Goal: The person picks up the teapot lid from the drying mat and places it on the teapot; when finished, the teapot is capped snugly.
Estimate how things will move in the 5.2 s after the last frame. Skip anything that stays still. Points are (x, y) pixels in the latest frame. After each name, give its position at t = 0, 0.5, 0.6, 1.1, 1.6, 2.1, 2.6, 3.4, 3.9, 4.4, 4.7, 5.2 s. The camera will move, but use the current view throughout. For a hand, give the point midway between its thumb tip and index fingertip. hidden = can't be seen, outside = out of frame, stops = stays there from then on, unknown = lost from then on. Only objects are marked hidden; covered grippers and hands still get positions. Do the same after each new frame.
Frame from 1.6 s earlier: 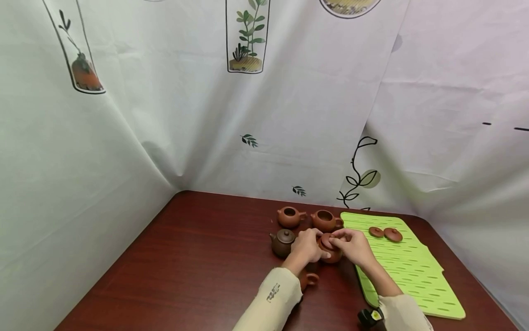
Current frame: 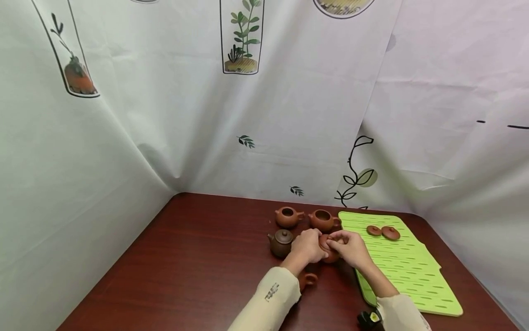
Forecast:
small reddish-brown clay teapot lid: (374, 230) (374, 230) (374, 230) (374, 230) (374, 230) (374, 230) (374, 230) (374, 230) (373, 230) (372, 230) (370, 228) (360, 225)
left hand: (323, 249) (320, 239) (317, 234) (297, 217) (282, 218) (276, 216) (274, 216) (275, 215) (279, 215) stops
right hand: (326, 243) (335, 231) (338, 228) (349, 222) (353, 225) (360, 228) (367, 228) (376, 232) (374, 232) (373, 232) (370, 230) (360, 226)

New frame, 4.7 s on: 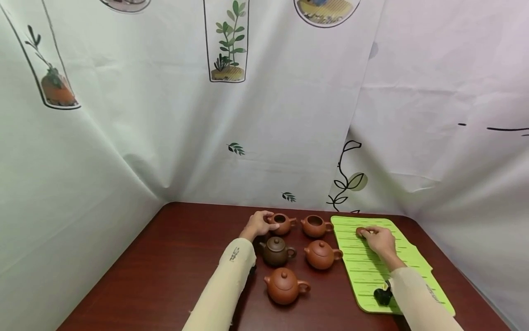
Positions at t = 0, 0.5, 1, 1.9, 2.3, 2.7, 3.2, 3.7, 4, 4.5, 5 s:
small reddish-brown clay teapot lid: (361, 232) (352, 229) (335, 226) (318, 221) (310, 220) (305, 219) (295, 219) (289, 218) (285, 217) (283, 216) (280, 216)
right hand: (362, 234) (352, 230) (336, 227) (318, 224) (311, 222) (304, 221) (295, 221) (287, 219) (284, 218) (281, 217) (278, 217)

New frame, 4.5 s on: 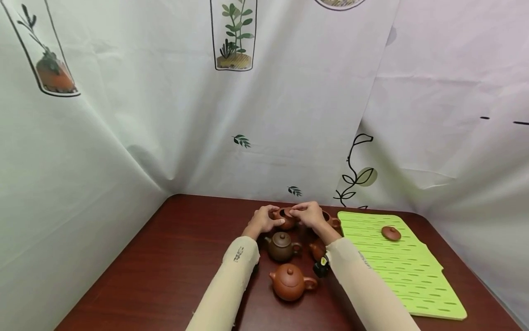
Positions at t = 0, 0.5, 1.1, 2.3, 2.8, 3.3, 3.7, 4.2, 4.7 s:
left hand: (279, 216) (279, 216) (279, 216) (279, 216) (279, 219) (285, 209) (304, 212) (314, 214) (313, 219)
right hand: (287, 212) (284, 212) (282, 213) (302, 211) (329, 217) (355, 224) (374, 228) (393, 232) (393, 233)

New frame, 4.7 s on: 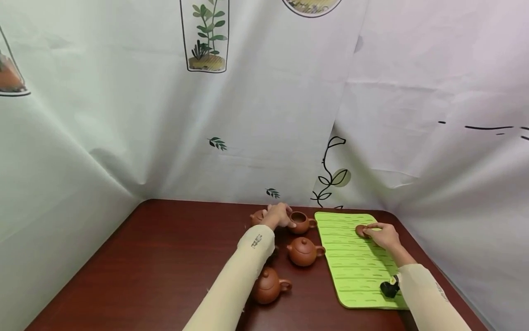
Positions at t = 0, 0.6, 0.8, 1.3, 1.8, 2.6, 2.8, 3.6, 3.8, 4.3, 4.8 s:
reddish-brown clay teapot lid: (363, 231) (361, 231) (359, 231) (345, 227) (330, 223) (311, 213) (306, 214) (298, 217) stops
left hand: (291, 221) (290, 221) (290, 221) (290, 221) (290, 221) (290, 221) (290, 221) (290, 222) (289, 221) (266, 212) unknown
right hand: (366, 231) (363, 232) (360, 232) (345, 228) (329, 223) (309, 214) (304, 214) (296, 217) stops

